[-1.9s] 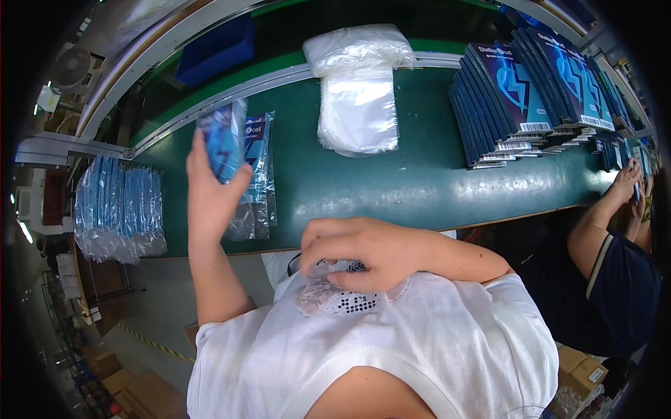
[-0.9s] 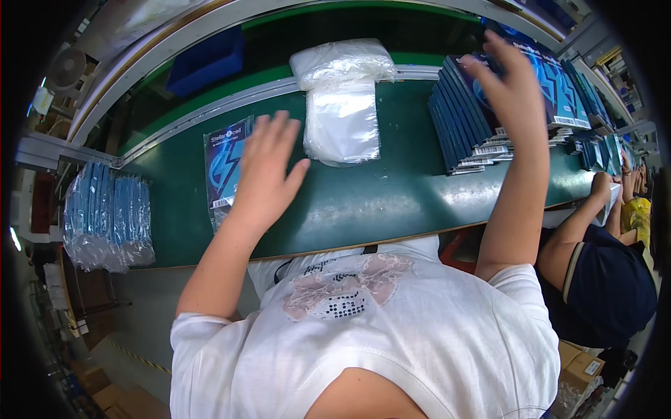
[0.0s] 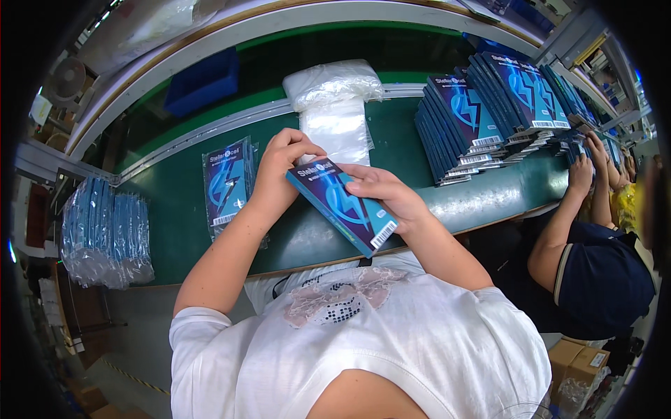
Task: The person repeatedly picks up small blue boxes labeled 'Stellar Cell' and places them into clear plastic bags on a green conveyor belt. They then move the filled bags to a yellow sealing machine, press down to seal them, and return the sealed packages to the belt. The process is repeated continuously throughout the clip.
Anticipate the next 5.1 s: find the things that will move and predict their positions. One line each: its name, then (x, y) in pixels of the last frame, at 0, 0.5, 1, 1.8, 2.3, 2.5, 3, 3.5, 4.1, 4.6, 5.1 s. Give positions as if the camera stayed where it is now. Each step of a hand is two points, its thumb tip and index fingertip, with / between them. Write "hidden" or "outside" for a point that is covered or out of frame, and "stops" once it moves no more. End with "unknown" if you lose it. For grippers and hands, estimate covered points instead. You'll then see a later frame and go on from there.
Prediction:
blue Stellar Cell box: (343, 204) (356, 185) (327, 164) (205, 149) (223, 181) stops
blue Stellar Cell box: (468, 109) (468, 109) (468, 109) (468, 109) (468, 109) (468, 109) (468, 109) (468, 109) (463, 107) (435, 130) (360, 199)
clear plastic bag: (334, 134) (334, 135) (321, 154) (206, 154) (224, 196) stops
left hand: (308, 165)/(318, 152) (312, 159)/(314, 151) (307, 149)/(310, 138) (228, 165)/(188, 146) (314, 169)/(276, 128) (318, 154)/(295, 151) (333, 157)/(318, 158) (326, 166)/(317, 137) (326, 184)/(336, 172) (329, 169)/(334, 159) (320, 168)/(328, 157)
right hand: (353, 182)/(330, 173) (364, 165)/(358, 154) (341, 199)/(352, 149) (345, 380)/(327, 371) (458, 128)/(458, 107) (368, 148)/(387, 143) (364, 146)/(371, 128) (361, 158)/(369, 130) (447, 107)/(462, 84) (447, 125)/(434, 104) (364, 178)/(350, 164)

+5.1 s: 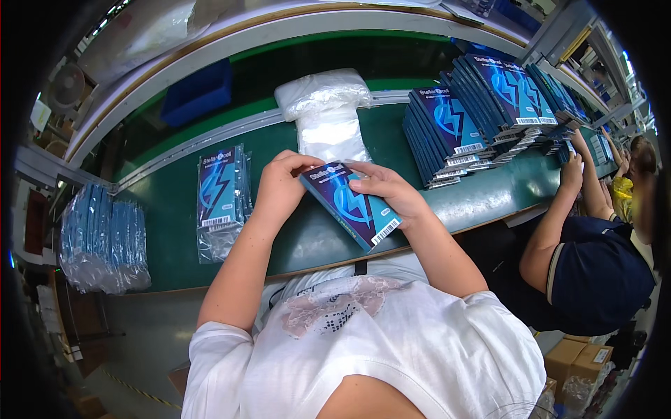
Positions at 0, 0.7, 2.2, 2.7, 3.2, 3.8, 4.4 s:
blue Stellar Cell box: (351, 204) (340, 194) (218, 182) (212, 186) stops
blue Stellar Cell box: (451, 119) (451, 119) (451, 119) (451, 119) (436, 121) (339, 216) (352, 188)
clear plastic bag: (331, 141) (325, 153) (219, 198) stops
left hand: (312, 174)/(320, 164) (325, 174)/(330, 164) (203, 179)/(211, 175) (191, 181)/(188, 177) (316, 181)/(325, 167) (316, 175)/(323, 164) (324, 185)/(323, 173)
right hand: (354, 183)/(341, 170) (347, 190)/(352, 199) (217, 200)/(244, 175) (310, 166)/(305, 140) (419, 132)/(433, 99) (349, 196)/(330, 178) (360, 175)/(366, 173)

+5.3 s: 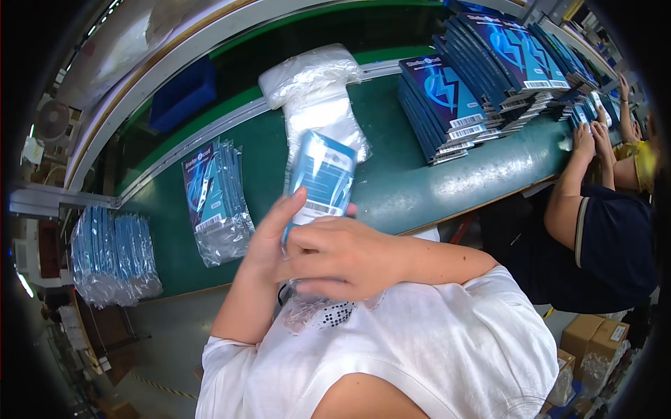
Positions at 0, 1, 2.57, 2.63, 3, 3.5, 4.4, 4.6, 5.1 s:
blue Stellar Cell box: (322, 180) (199, 185) (199, 185) (199, 185) (199, 185) (199, 185) hidden hidden hidden
blue Stellar Cell box: (443, 91) (433, 93) (326, 163) (326, 160) (376, 113) (165, 155) (196, 186) stops
blue Stellar Cell box: hidden hidden (448, 101) (448, 101) (448, 101) (448, 101) (424, 105) (411, 132) (349, 191)
clear plastic bag: (319, 194) (204, 200) (204, 200) (204, 200) (204, 200) hidden hidden hidden hidden
clear plastic bag: (323, 120) (323, 120) (303, 124) (306, 130) (370, 137) (168, 164) (199, 201) stops
left hand: (298, 186)/(332, 182) (313, 175)/(317, 154) (308, 146)/(311, 135) (304, 147)/(311, 133) (332, 179)/(358, 174) (200, 169)/(164, 144) (312, 163)/(318, 150) (316, 160)/(322, 151) (306, 163)/(313, 151)
right hand: (311, 279)/(282, 269) (416, 103)/(434, 69) (341, 159)/(345, 169) (337, 170)/(341, 162) (376, 161)/(363, 137) (319, 240)/(297, 213) (411, 122)/(420, 83) (396, 150)/(410, 94) (352, 174)/(335, 154)

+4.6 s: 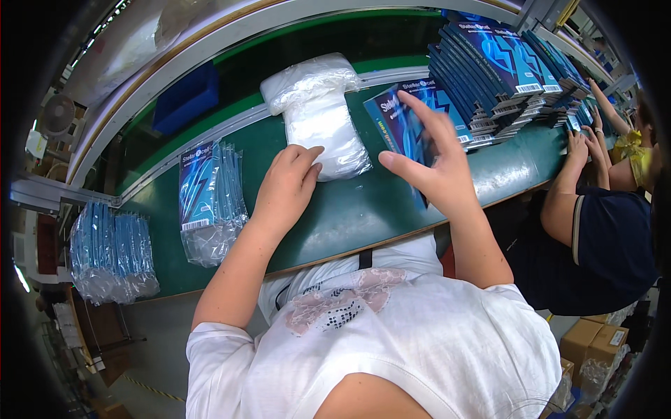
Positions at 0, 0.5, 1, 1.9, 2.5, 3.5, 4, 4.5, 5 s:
blue Stellar Cell box: (404, 136) (345, 195) (349, 175) (345, 184) (192, 178) (192, 186) stops
blue Stellar Cell box: (438, 108) (438, 108) (438, 108) (438, 108) (426, 113) (355, 211) (374, 193) (378, 202) (373, 190)
clear plastic bag: (325, 138) (324, 127) (333, 130) (342, 192) (195, 192) (199, 206) stops
left hand: (314, 165)/(320, 156) (305, 168)/(312, 157) (313, 182)/(316, 158) (301, 176)/(346, 181) (211, 189)/(187, 164) (314, 180)/(322, 167) (320, 179)/(324, 161) (319, 155)/(328, 147) (328, 173)/(334, 153)
right hand: (390, 154)/(404, 101) (348, 178)/(332, 160) (353, 162)/(360, 163) (311, 241)/(296, 234) (404, 122)/(419, 90) (358, 190)/(340, 175) (379, 176)/(376, 160) (380, 186)/(370, 166) (379, 172)/(378, 147)

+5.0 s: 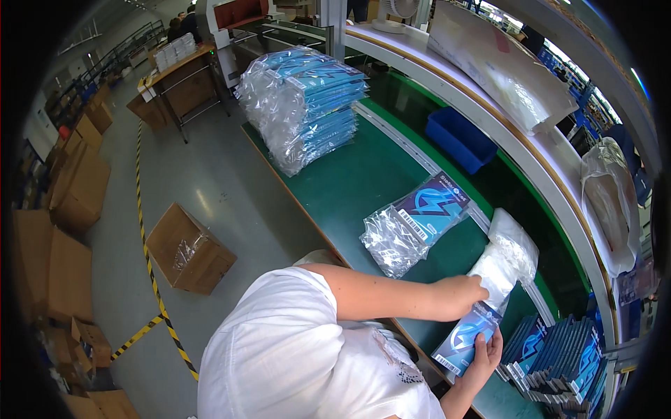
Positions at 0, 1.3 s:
blue Stellar Cell box: (467, 338) (486, 345)
clear plastic bag: (491, 288) (484, 345)
left hand: (468, 304)/(481, 300) (503, 318)/(498, 347)
right hand: (481, 336)/(492, 323) (497, 342)/(507, 328)

